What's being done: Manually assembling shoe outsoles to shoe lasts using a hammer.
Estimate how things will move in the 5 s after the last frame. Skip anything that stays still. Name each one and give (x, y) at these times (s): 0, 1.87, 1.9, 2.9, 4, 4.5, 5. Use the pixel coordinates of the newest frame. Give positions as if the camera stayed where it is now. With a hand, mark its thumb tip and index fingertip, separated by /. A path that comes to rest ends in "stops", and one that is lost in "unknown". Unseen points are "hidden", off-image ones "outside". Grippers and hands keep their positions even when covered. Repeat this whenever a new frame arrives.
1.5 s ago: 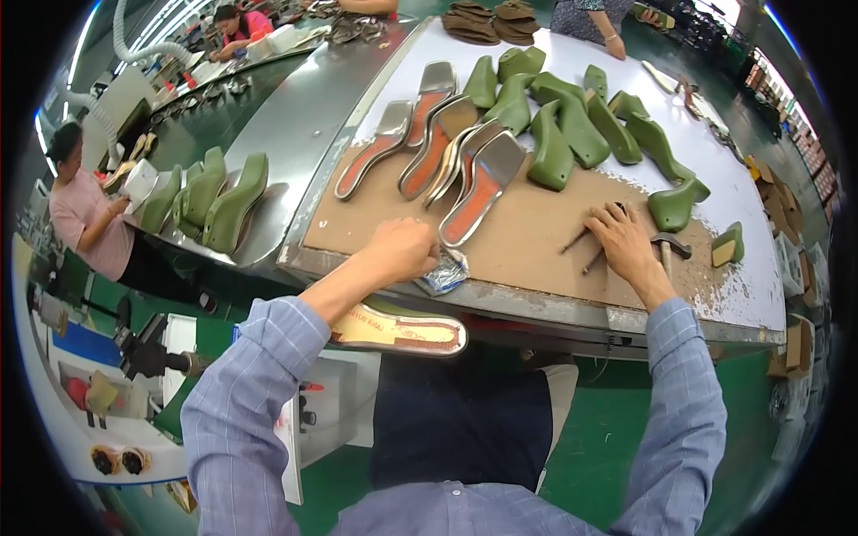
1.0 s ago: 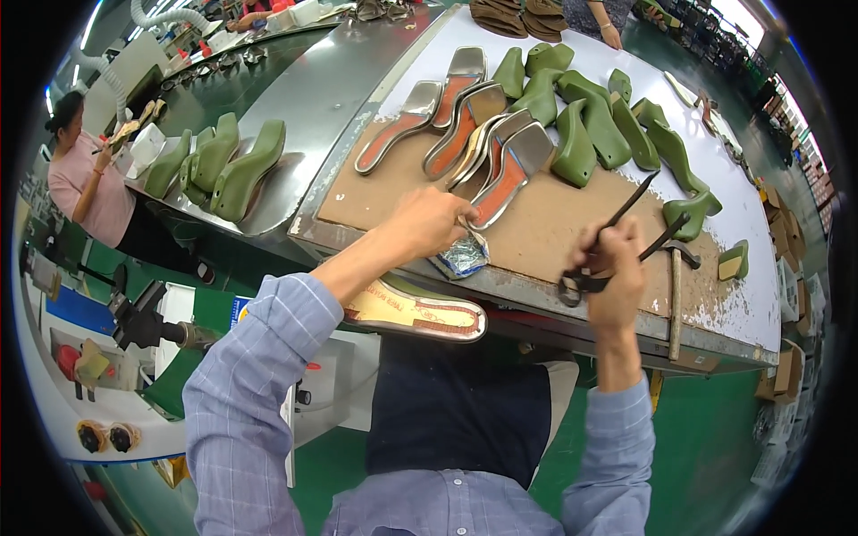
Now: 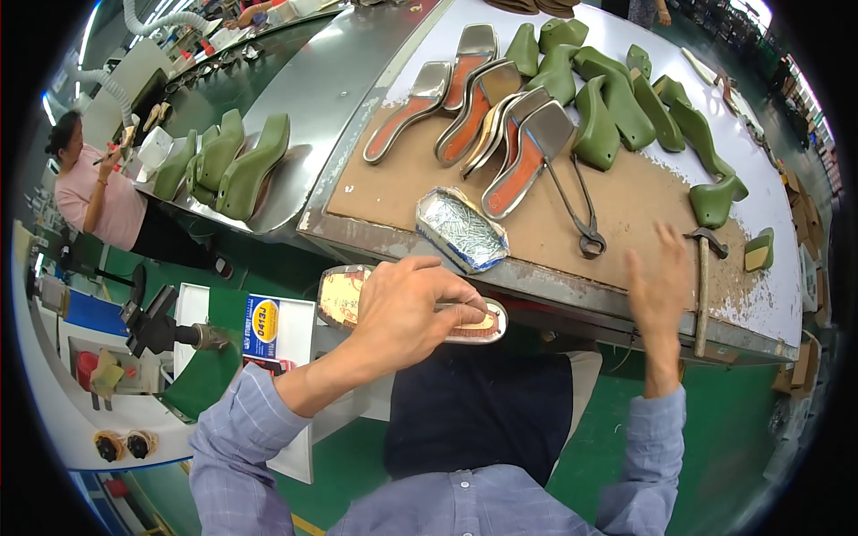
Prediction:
wooden-handled hammer: (704, 279) (603, 351) (598, 350) (670, 338) (666, 239) stops
green last with silver-edged sole attached: (409, 306) (415, 295) (415, 297) (417, 294) (308, 164) (269, 147) (264, 149)
left hand: (475, 319)/(472, 312) (460, 341)/(462, 292) (461, 340)/(462, 293) (461, 338)/(456, 291) (299, 195)/(266, 182) (264, 179)/(235, 183) (391, 135)/(382, 118)
right hand: (635, 255)/(663, 223) (604, 408)/(629, 374) (599, 408)/(622, 375) (623, 411)/(660, 382) (661, 292)/(664, 269) (664, 298)/(663, 282) (656, 298)/(669, 270)

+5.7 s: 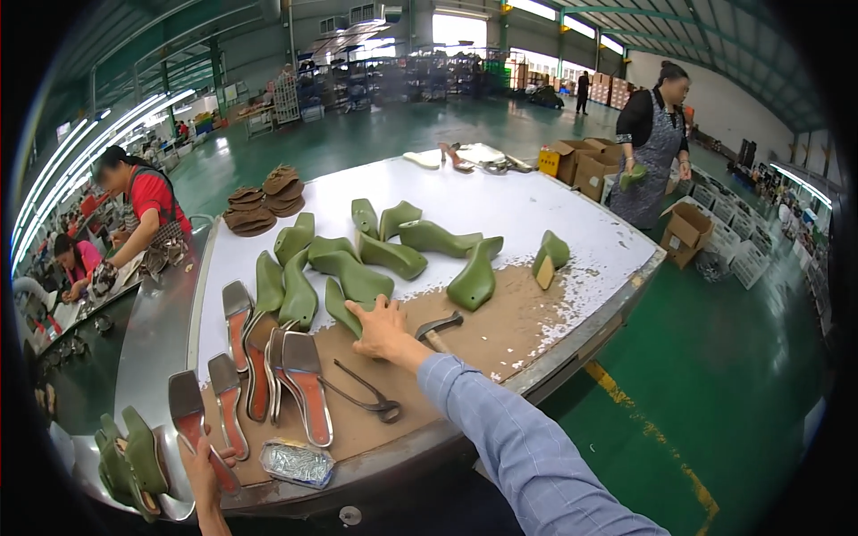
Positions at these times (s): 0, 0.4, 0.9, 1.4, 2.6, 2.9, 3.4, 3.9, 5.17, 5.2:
wooden-handled hammer: (437, 340) (437, 340) (437, 340) (437, 340) (437, 340) (463, 344) (405, 474) (436, 461) (427, 401) (437, 391)
orange and silver sole: (196, 429) (249, 446) (249, 478) (294, 515) (285, 524) (289, 521) (289, 523) stops
green plastic shoe last: (343, 308) (261, 405) (292, 498) (310, 531) (299, 532) (302, 529) (302, 530) (305, 532) stops
left hand: (194, 435)/(196, 426) (219, 433)/(244, 414) (198, 484)/(192, 435) (244, 507)/(238, 482) (331, 509)/(327, 504) (338, 507)/(333, 504) (339, 510)/(334, 506) (348, 527)/(317, 502) (346, 526)/(322, 492) (343, 526)/(320, 490)
right hand: (356, 346)/(351, 303) (281, 447)/(273, 385) (354, 492)/(340, 452) (362, 530)/(333, 509) (430, 426)/(429, 398) (497, 370)/(486, 351) (466, 504)/(450, 480) (479, 500)/(470, 463) (478, 420)/(460, 402) (482, 407)/(466, 389)

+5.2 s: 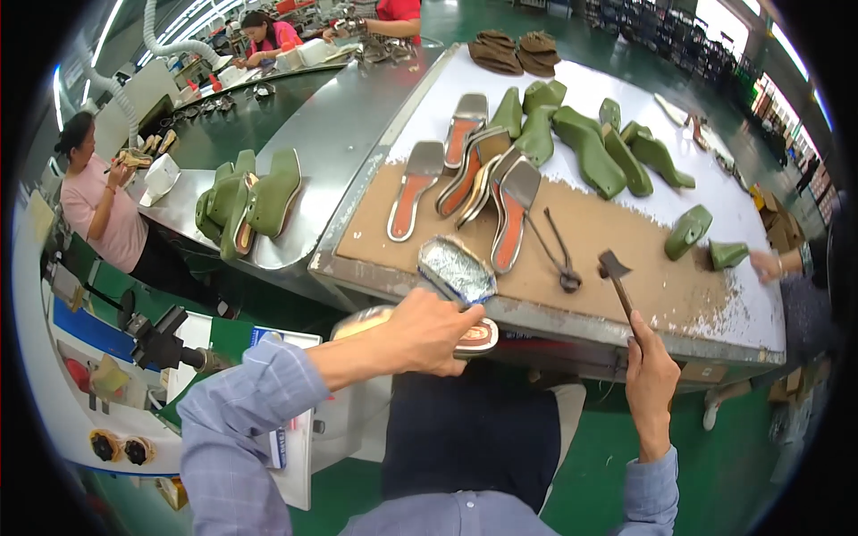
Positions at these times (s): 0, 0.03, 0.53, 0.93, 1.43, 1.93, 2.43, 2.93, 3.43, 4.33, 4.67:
wooden-handled hammer: (622, 295) (627, 294) (645, 298) stops
green plastic shoe last: (416, 344) (417, 343) (319, 194) stops
orange and silver sole: (513, 214) (513, 214) (525, 202) (492, 176) (470, 180) (411, 192) (439, 292) (449, 262) (443, 296) (426, 299) (421, 322)
green plastic shoe last: (590, 153) (590, 153) (590, 153) (590, 153) (590, 153) (590, 153) (592, 155) (498, 241) (489, 331) (431, 331) (420, 340)
left hand: (457, 357)/(465, 312) (456, 355)/(465, 308) (302, 228)/(286, 219) (483, 203)/(467, 182) (459, 141)/(480, 168) (404, 180)/(428, 187) (437, 300)/(453, 291) (454, 257)/(491, 256) (429, 341)/(462, 306) (357, 281)/(383, 247) (390, 277)/(390, 250)
right hand: (634, 344)/(640, 317) (640, 338)/(644, 312) (499, 237)/(530, 226) (491, 249)/(502, 221) (668, 238)/(686, 221) (552, 198)/(564, 175) (594, 195)/(617, 161) (516, 327)/(528, 282) (468, 416)/(484, 357) (484, 353)/(492, 298) (473, 345)/(464, 314)

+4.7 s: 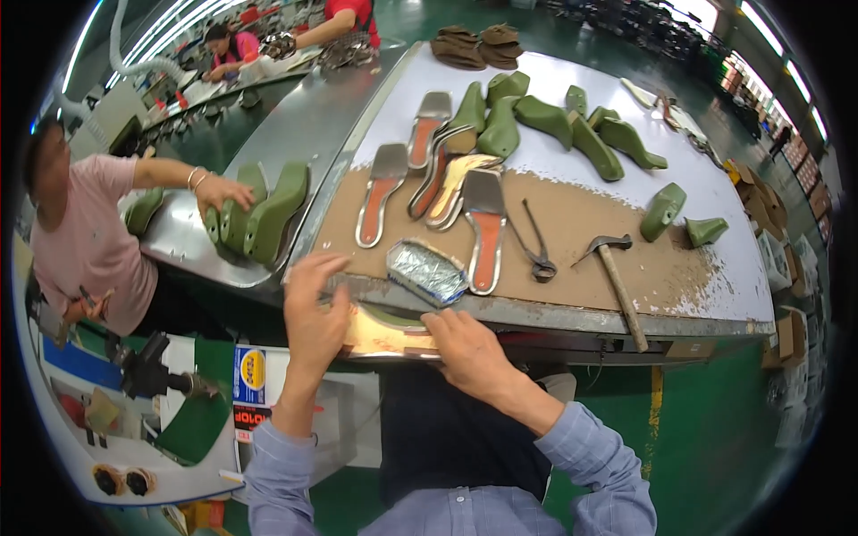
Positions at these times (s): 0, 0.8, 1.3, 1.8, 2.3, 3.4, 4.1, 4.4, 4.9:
wooden-handled hammer: (617, 281) (617, 281) (617, 281) (627, 276) (530, 351) (614, 308) (565, 343) (566, 347) (603, 268)
left hand: (348, 290)/(345, 263) (416, 260)/(417, 256) (443, 332)/(438, 325) (429, 338)/(429, 331) (440, 346)/(439, 337) (420, 366)/(412, 329) (425, 366)/(414, 329) (424, 367)/(409, 328) (419, 368)/(428, 316)
right hand: (441, 349)/(428, 320) (418, 350)/(412, 323) (533, 317)/(556, 284) (627, 312)/(629, 285) (550, 400)/(547, 368) (607, 394)/(625, 347) (540, 412)/(559, 376) (536, 409)/(556, 371) (610, 317)/(613, 287)

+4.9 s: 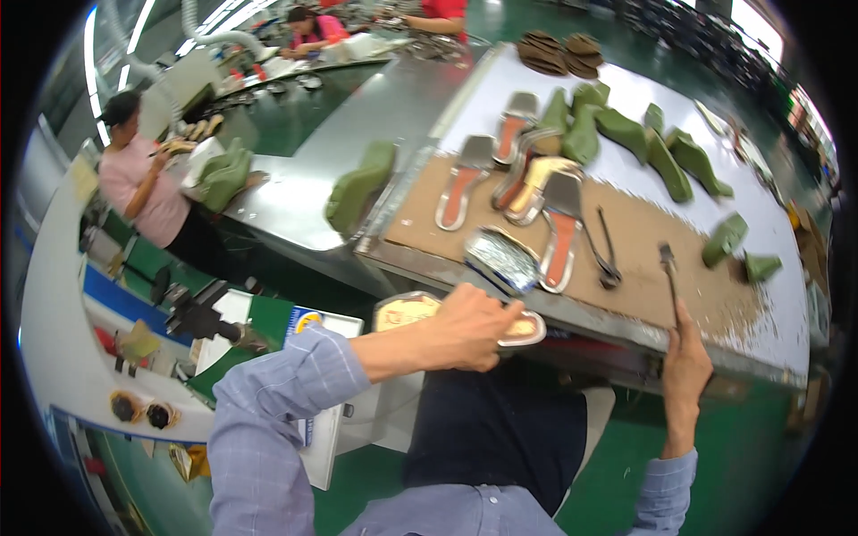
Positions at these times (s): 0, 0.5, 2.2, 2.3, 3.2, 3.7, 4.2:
wooden-handled hammer: (673, 287) (690, 289) (684, 294) stops
green plastic shoe last: (459, 335) (383, 206) (285, 179) stops
orange and silver sole: (464, 181) (464, 181) (531, 252) (537, 264) (468, 271) (472, 312) (480, 295)
green plastic shoe last: (724, 240) (724, 240) (616, 220) (591, 228) (482, 294) (458, 312) (453, 317)
left hand: (488, 350)/(506, 302) (373, 225)/(346, 212) (504, 205)/(526, 212) (523, 207)/(551, 217) (406, 245)/(414, 228) (409, 294)/(403, 278) (481, 257)/(495, 237)
right hand: (672, 337)/(680, 307) (684, 333)/(685, 317) (686, 265)/(676, 250) (673, 272)/(667, 253) (515, 337)/(534, 294) (529, 354)/(535, 312) (509, 345)/(521, 310)

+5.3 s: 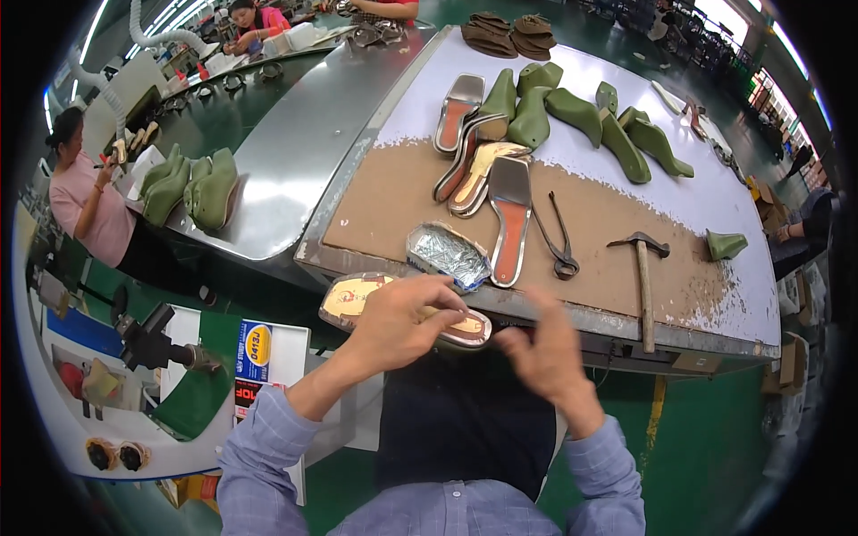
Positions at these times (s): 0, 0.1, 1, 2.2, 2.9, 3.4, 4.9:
wooden-handled hammer: (645, 281) (645, 281) (588, 316) (732, 326) (558, 318) (616, 287) (670, 277)
green plastic shoe last: (409, 327) (408, 328) (409, 330) (408, 333) (399, 334) (400, 331) (277, 168)
orange and silver sole: (509, 221) (509, 221) (509, 221) (509, 221) (509, 221) (509, 221) (560, 217)
left hand: (454, 315)/(454, 310) (462, 323)/(463, 318) (468, 325)/(462, 319) (446, 346)/(436, 305) (434, 347)/(424, 306) (437, 354)/(450, 310) (545, 137)/(540, 115)
right hand: (502, 335)/(527, 291) (584, 305)/(608, 274) (601, 380)/(609, 343) (646, 424)/(681, 381) (563, 393)/(581, 353) (620, 345)/(625, 314) (538, 248)/(564, 240)

